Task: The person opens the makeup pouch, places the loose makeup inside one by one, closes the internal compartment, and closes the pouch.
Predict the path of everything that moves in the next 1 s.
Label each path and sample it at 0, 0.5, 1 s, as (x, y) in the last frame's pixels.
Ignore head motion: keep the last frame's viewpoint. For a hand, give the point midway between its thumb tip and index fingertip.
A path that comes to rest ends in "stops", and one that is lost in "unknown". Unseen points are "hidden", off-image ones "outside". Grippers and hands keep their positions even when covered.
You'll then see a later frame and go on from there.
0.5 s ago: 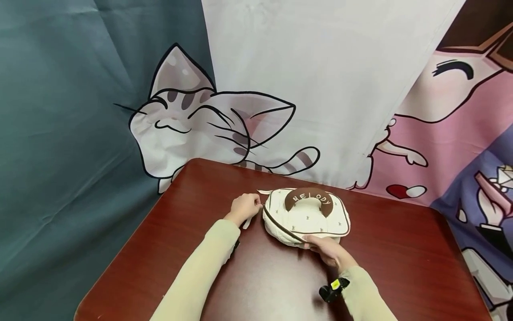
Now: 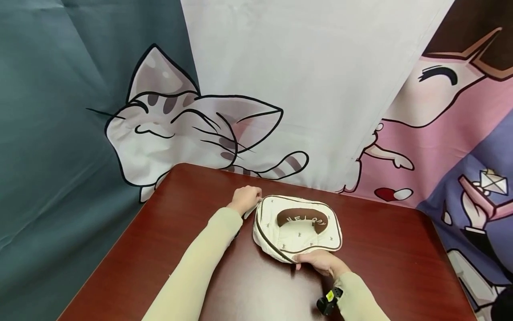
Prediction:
left hand: (260, 201) (271, 195) unknown

